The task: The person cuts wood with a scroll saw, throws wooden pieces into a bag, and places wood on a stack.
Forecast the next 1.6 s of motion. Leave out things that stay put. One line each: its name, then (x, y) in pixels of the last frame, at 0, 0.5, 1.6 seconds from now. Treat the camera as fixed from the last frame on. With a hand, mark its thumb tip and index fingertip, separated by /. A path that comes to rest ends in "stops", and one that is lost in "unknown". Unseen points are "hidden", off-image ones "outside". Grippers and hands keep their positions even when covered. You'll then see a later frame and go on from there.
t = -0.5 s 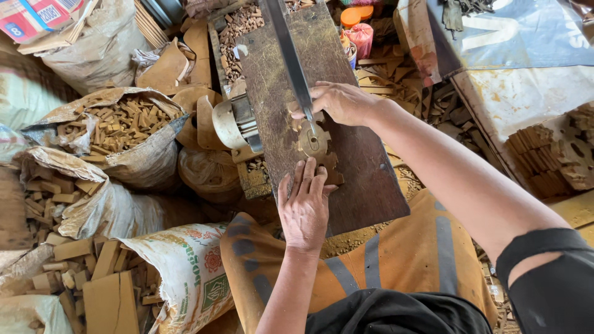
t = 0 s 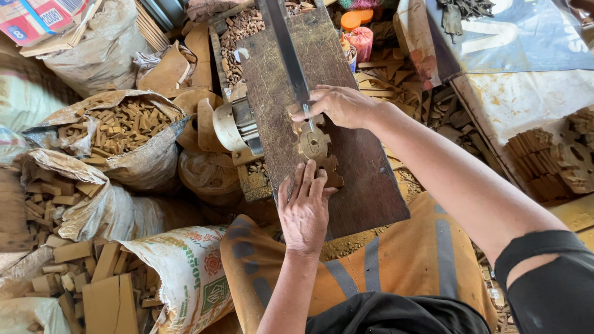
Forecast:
right hand: (317, 104)/(291, 119) (322, 101)/(294, 117) (310, 105)/(308, 115)

